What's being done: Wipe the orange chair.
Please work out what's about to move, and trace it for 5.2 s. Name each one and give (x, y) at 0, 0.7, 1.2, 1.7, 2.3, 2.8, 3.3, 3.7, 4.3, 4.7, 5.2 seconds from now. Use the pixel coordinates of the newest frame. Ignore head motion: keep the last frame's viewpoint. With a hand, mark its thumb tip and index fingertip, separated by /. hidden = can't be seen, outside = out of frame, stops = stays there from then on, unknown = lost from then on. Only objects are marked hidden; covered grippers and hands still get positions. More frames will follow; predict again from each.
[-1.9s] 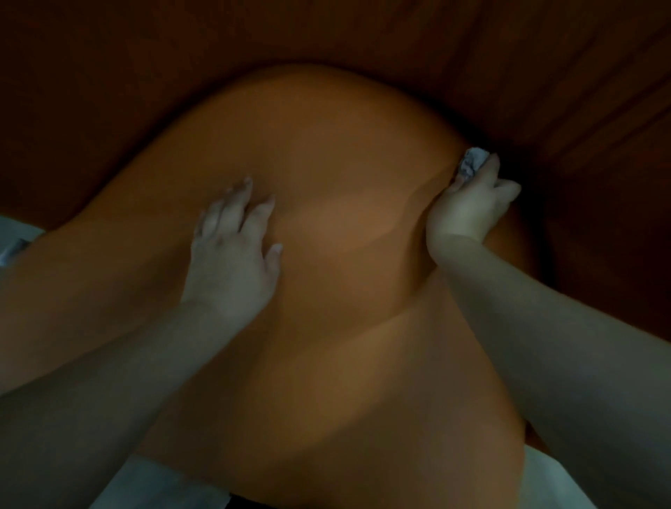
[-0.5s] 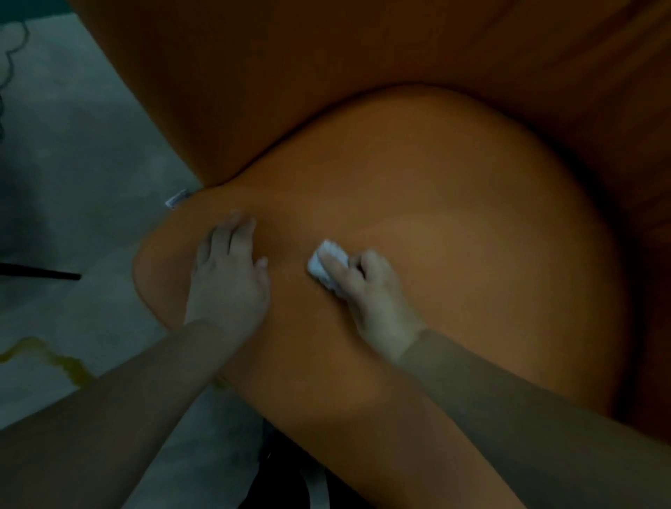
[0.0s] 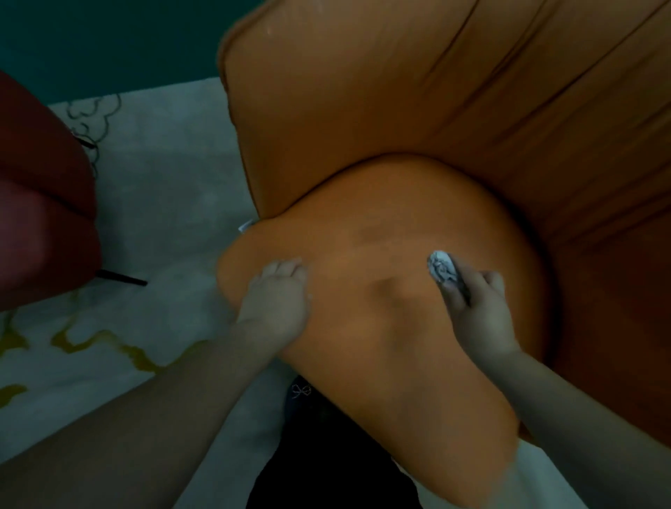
small gray cleaning cloth: (445, 270) (383, 227) (324, 149) (330, 83) (286, 66) (322, 85) (311, 22) (320, 17) outside outside outside
right hand: (446, 282)/(452, 253) (382, 214)/(388, 207) (337, 144)/(348, 122) (338, 66)/(375, 75) (282, 61)/(332, 66) (317, 78)/(357, 89) (301, 37)/(343, 5) (309, 35)/outside (390, 3)/outside outside outside

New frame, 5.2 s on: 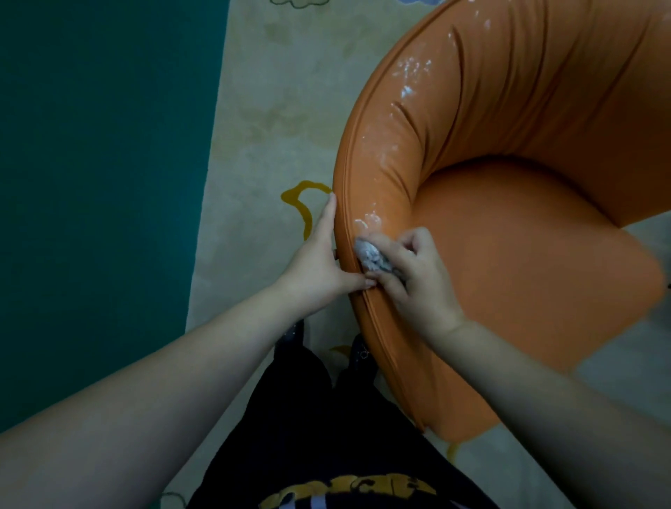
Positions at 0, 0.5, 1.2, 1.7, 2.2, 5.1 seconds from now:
small gray cleaning cloth: (372, 256) (366, 214) (371, 158) (379, 156) (386, 118) (390, 111)
left hand: (376, 282)/(330, 194) (370, 258)/(334, 164) (364, 209)/(347, 120) (368, 184)/(359, 99) (372, 171)/(362, 88) (368, 80)/(371, 67)
right hand: (370, 267)/(362, 230) (366, 222)/(360, 191) (373, 169)/(373, 135) (376, 167)/(376, 135) (390, 128)/(390, 101) (395, 117)/(399, 83)

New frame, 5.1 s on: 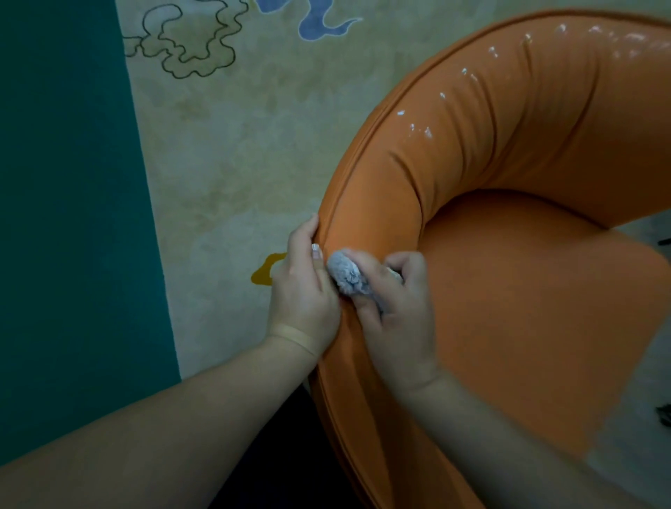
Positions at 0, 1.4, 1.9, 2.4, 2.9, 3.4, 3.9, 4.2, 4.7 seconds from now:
small gray cleaning cloth: (349, 275) (404, 115) (396, 124) (401, 116) (406, 151) (400, 172) (421, 183) (448, 157) (508, 125)
left hand: (311, 245)/(307, 214) (359, 142)/(349, 136) (352, 141)/(352, 139) (352, 148)/(350, 147) (349, 145)/(346, 148) (341, 143)/(340, 145) (358, 146)/(350, 145) (357, 106)/(364, 95) (423, 53)/(428, 26)
right hand: (357, 278)/(349, 241) (398, 124)/(409, 87) (398, 135)/(400, 98) (411, 129)/(413, 94) (410, 162)/(417, 127) (400, 187)/(411, 148) (408, 181)/(428, 157) (443, 148)/(485, 142) (510, 110)/(549, 117)

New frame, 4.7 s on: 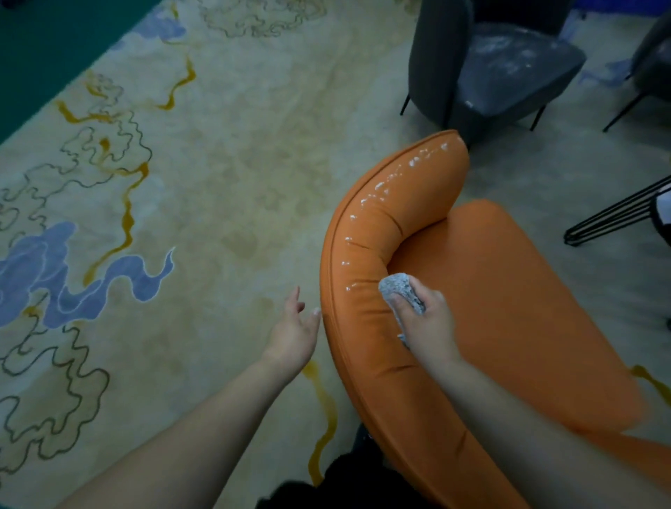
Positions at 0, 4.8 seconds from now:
small gray cleaning cloth: (401, 295) (413, 162)
left hand: (316, 305)/(294, 283) (385, 159)/(389, 154)
right hand: (396, 292)/(408, 270) (407, 164)/(421, 149)

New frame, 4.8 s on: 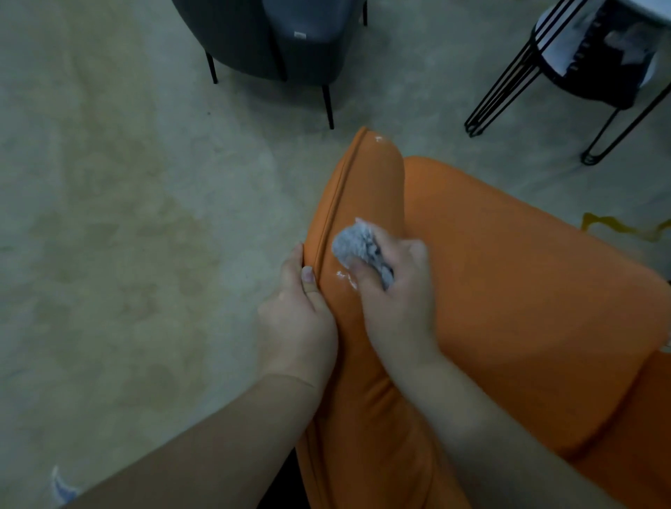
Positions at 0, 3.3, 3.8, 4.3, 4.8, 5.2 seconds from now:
small gray cleaning cloth: (361, 249) hidden (374, 196) (395, 392) (411, 347) (266, 197)
left hand: (301, 267)/(295, 241) (332, 263)/(308, 229) (330, 266)/(307, 223) (321, 260)/(301, 225) (197, 354)/(200, 308) (48, 258)/(81, 212)

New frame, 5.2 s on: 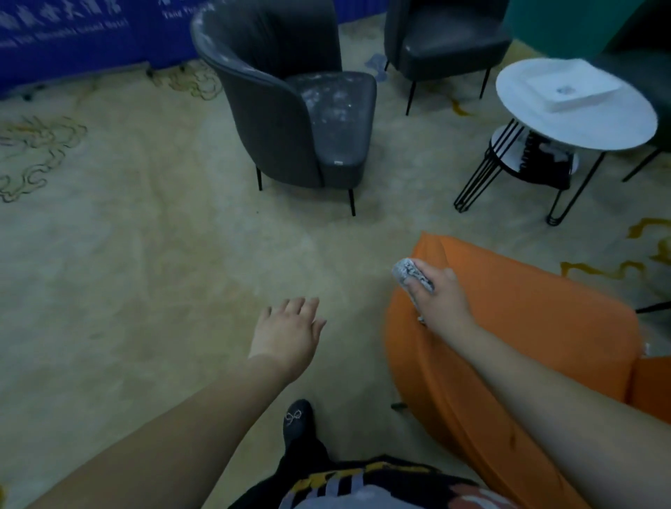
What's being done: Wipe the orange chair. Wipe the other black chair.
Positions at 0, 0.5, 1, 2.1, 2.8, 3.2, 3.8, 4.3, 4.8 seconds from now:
small gray cleaning cloth: (412, 278) (366, 220) (392, 152) (418, 65) (392, 22) (351, 22) (311, 49) (322, 102) (320, 148)
left hand: (322, 314)/(315, 293) (268, 246)/(270, 229) (301, 178)/(301, 171) (356, 83)/(354, 81) (342, 61)/(334, 65) (315, 56)/(305, 61) (337, 94)/(325, 105) (353, 132)/(343, 144) (354, 147)/(342, 157)
right hand: (409, 279)/(412, 258) (364, 214)/(375, 208) (388, 145)/(395, 145) (417, 60)/(418, 62) (391, 20)/(386, 21) (349, 18)/(346, 22) (313, 48)/(303, 52) (324, 102)/(316, 105) (323, 145)/(317, 148)

